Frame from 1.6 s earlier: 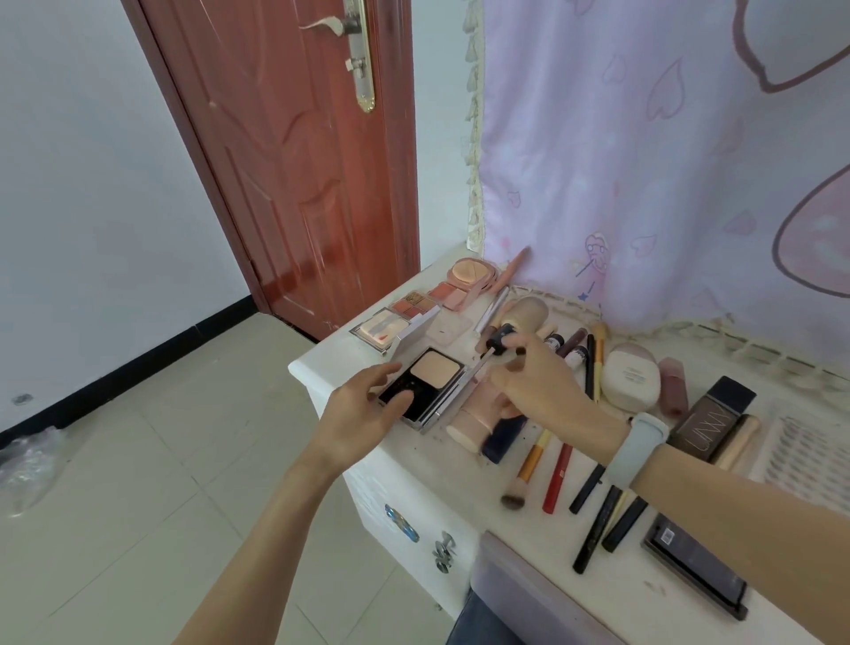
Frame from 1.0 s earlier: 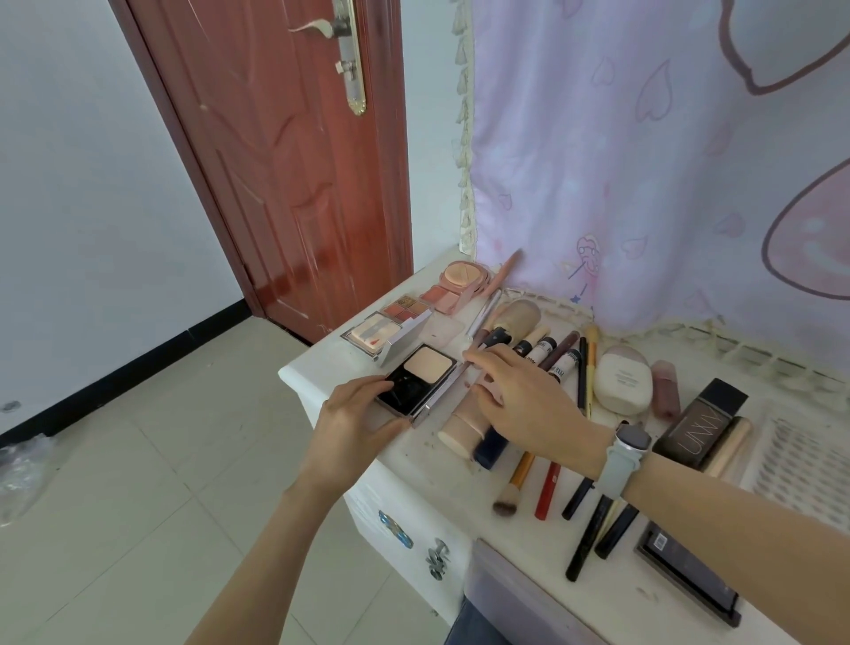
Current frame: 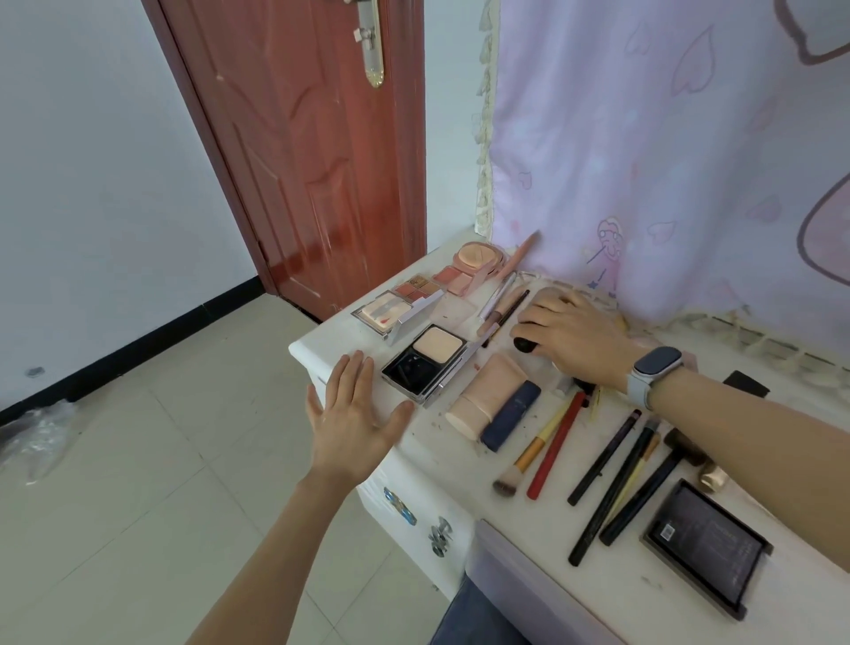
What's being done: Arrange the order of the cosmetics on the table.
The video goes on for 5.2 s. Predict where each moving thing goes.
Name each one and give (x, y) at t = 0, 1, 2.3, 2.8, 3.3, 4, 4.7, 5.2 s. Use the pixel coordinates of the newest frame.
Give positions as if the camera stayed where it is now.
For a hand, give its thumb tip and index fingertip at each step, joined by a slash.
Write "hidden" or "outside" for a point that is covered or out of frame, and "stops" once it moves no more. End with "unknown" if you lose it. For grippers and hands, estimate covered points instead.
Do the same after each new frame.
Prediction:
beige foundation bottle: (545, 301) (629, 327) (626, 181) (621, 185) (610, 187) (605, 203) (612, 213) (571, 202)
black foundation cap with applicator: (526, 340) (680, 283) (762, 69) (738, 88) (716, 95) (792, 42) (783, 54) (839, 47)
left hand: (406, 400)/(368, 351) (509, 291)/(515, 266) (634, 209)/(623, 210) (628, 209)/(611, 208) (620, 211)/(606, 210) (617, 225)/(600, 224) (621, 233)/(600, 237) (584, 221)/(564, 240)
right hand: (540, 344)/(522, 341) (640, 295)/(634, 288) (690, 120)/(667, 99) (663, 88)/(673, 135) (665, 123)/(639, 106) (732, 88)/(697, 86) (727, 105)/(720, 111) (801, 81)/(790, 43)

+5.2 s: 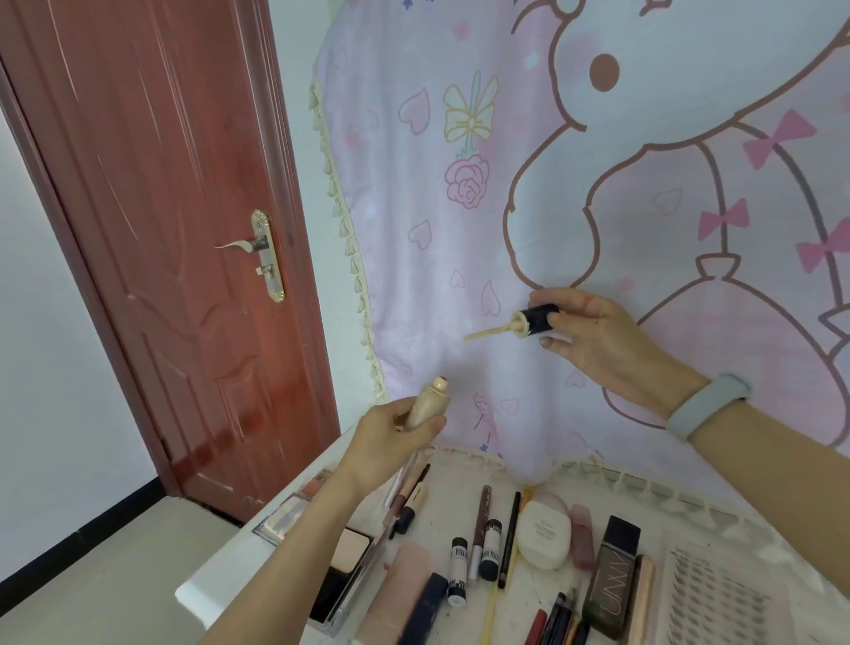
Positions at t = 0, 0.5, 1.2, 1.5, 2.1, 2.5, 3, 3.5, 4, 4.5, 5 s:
beige foundation bottle: (428, 406) (405, 413) (429, 432) (441, 441) (452, 447) stops
black foundation cap with applicator: (538, 319) (494, 442) (473, 450) (473, 459) stops
white oval bottle: (543, 533) (543, 533) (543, 533) (543, 533) (543, 533) (543, 533) (540, 536) (548, 542) (530, 519) (487, 483) (419, 453)
clear oval cap with white top: (547, 501) hidden hidden hidden hidden hidden hidden (549, 496) (555, 503) (523, 458) (542, 421)
left hand: (442, 417)/(432, 434) (424, 424)/(421, 421) (438, 450)/(430, 448) (450, 457)/(442, 450) (462, 461)/(452, 456) (460, 468)/(450, 463) (453, 428)/(447, 416) (497, 517)/(492, 497) (545, 547)/(515, 476) (484, 460)/(493, 480) (415, 434)/(427, 444)
right hand: (544, 317)/(527, 301) (497, 442)/(478, 431) (468, 456)/(477, 447) (470, 467)/(475, 452) (471, 475)/(477, 458) (472, 477)/(476, 451) (518, 527)/(513, 484) (528, 512)/(525, 486) (531, 478)/(528, 485) (522, 430)/(501, 442) (531, 426)/(525, 385)

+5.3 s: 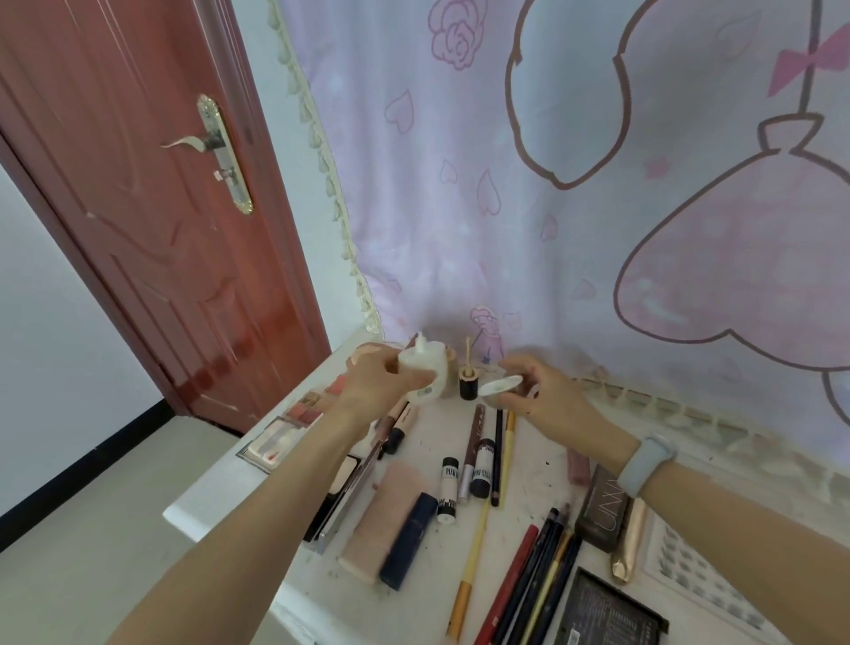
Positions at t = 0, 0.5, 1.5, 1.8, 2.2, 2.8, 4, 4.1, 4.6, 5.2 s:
white oval bottle: (422, 371) (433, 390) (437, 393) stops
clear oval cap with white top: (499, 383) (459, 408) (462, 411) (461, 412) (460, 417) (461, 417) (468, 419) stops
silver mascara tube: hidden hidden hidden hidden hidden hidden (408, 379) (407, 380) (441, 357) (562, 442)
mascara wand with silver handle: hidden hidden hidden hidden hidden hidden hidden hidden (423, 398) (522, 469)
left hand: (433, 375)/(425, 371) (438, 404)/(437, 378) (431, 412)/(412, 410) (424, 414)/(415, 403) (427, 416)/(413, 411) (411, 425)/(399, 407) (395, 415)/(389, 401) (398, 416)/(391, 407) (422, 406)/(422, 386) (522, 467)/(537, 469)
right hand: (483, 396)/(491, 368) (462, 408)/(449, 393) (459, 419)/(450, 391) (461, 423)/(450, 396) (457, 432)/(464, 411) (468, 415)/(470, 393) (524, 440)/(503, 412) (521, 439)/(498, 415) (551, 462)/(527, 440) (595, 470)/(581, 469)

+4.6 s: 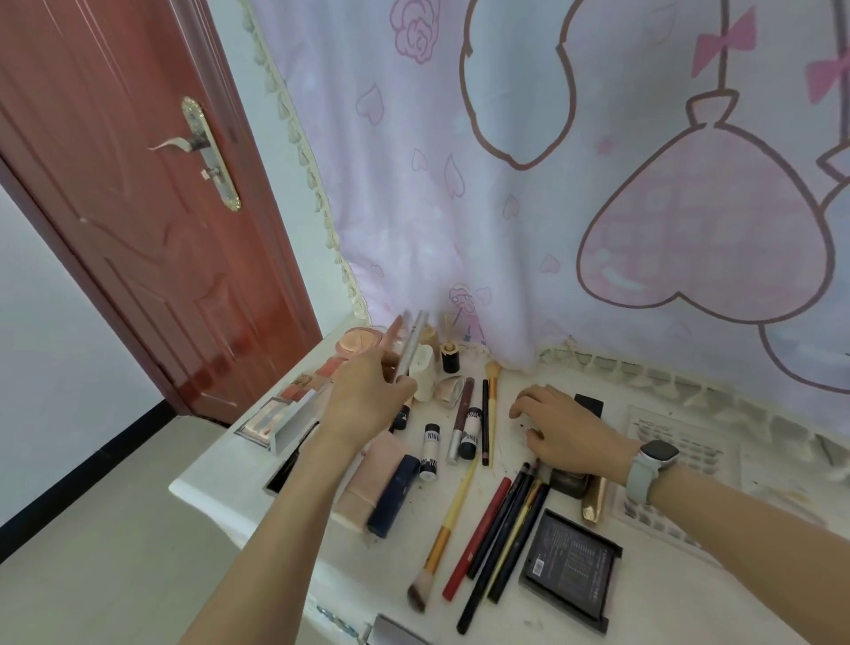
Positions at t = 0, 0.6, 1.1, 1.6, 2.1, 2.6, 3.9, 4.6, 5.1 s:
silver mascara tube: (417, 330) (539, 405) (554, 413) (530, 410) (525, 409) (543, 391) (607, 345) (597, 348) (588, 358)
mascara wand with silver handle: (402, 368) (512, 434) (532, 425) (497, 420) (471, 399) (472, 394) (585, 341) (582, 344) (581, 355)
left hand: (401, 375)/(401, 358) (495, 426)/(508, 426) (515, 418)/(513, 459) (494, 404)/(501, 454) (484, 410)/(477, 393) (467, 385)/(457, 403) (573, 367)/(574, 359) (570, 371)/(573, 355) (538, 378)/(538, 364)
right hand: (525, 424)/(504, 407) (563, 427)/(551, 428) (557, 365)/(540, 377) (533, 371)/(524, 401) (531, 393)/(520, 429) (559, 399)/(540, 392) (590, 385)/(592, 383) (583, 385)/(581, 384) (601, 370)/(595, 360)

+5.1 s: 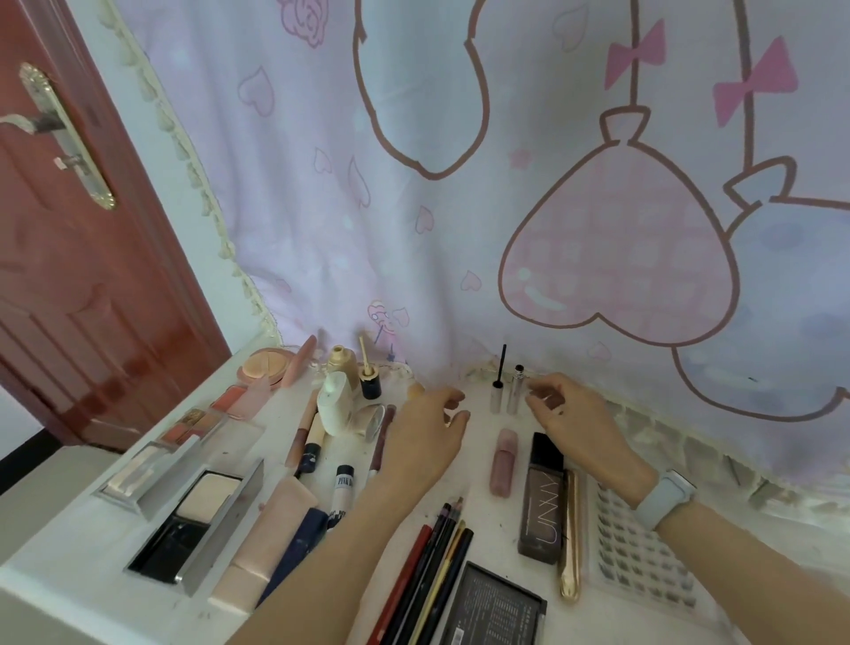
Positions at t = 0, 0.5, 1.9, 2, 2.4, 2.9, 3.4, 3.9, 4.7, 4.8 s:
peach lip gloss tube: (309, 412) (311, 408) (293, 385) (332, 380) (451, 401) (441, 400) (447, 389) (448, 427) (419, 380) (432, 378)
lip gloss wand with mauve cap: (295, 448) (299, 447) (360, 383) (398, 376) (492, 380) (492, 381) (507, 387) (500, 416) (468, 407) (458, 411)
left hand: (463, 405)/(463, 389) (284, 413)/(299, 355) (350, 389)/(343, 377) (354, 377)/(351, 364) (440, 409)/(422, 428) (410, 378)/(443, 424) (406, 371)/(421, 409) (431, 397)/(427, 441) (424, 379)/(433, 388) (434, 379)/(442, 392)
right hand: (526, 394)/(521, 382) (427, 447)/(427, 428) (378, 359)/(344, 380) (419, 355)/(395, 373) (511, 351)/(489, 357) (515, 357)/(495, 353) (525, 371)/(500, 374) (516, 403)/(501, 401) (463, 405)/(459, 413) (453, 403)/(451, 408)

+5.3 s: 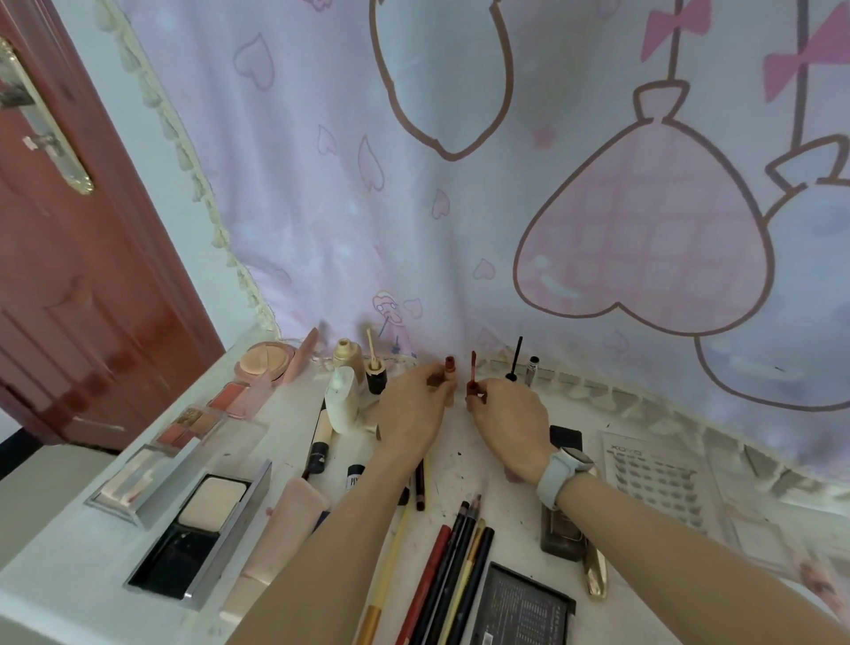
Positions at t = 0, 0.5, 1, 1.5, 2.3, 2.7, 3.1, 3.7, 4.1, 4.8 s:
small cream lip tint tube: (323, 428) (323, 428) (323, 428) (320, 407) (314, 373) (402, 394) (397, 446) (446, 492) (442, 492) (410, 481)
small black lip tint cap with wand: (316, 457) (316, 457) (316, 457) hidden hidden (352, 387) (425, 428) (490, 481) (483, 488) (539, 430)
left hand: (451, 368)/(453, 387) (446, 378)/(451, 377) (440, 381)/(435, 369) (327, 438)/(327, 423) (287, 389)/(284, 352) (364, 387)/(356, 360) (422, 425)/(431, 387) (464, 482)/(460, 489) (450, 469)/(448, 486) (406, 445)/(419, 488)
right hand: (471, 387)/(472, 399) (475, 384)/(476, 398) (481, 399)/(472, 394) (448, 433)/(437, 426) (446, 456)/(448, 438) (431, 381)/(409, 375) (477, 407)/(461, 434) (483, 448)/(487, 467) (477, 449)/(459, 459) (533, 440)/(523, 420)

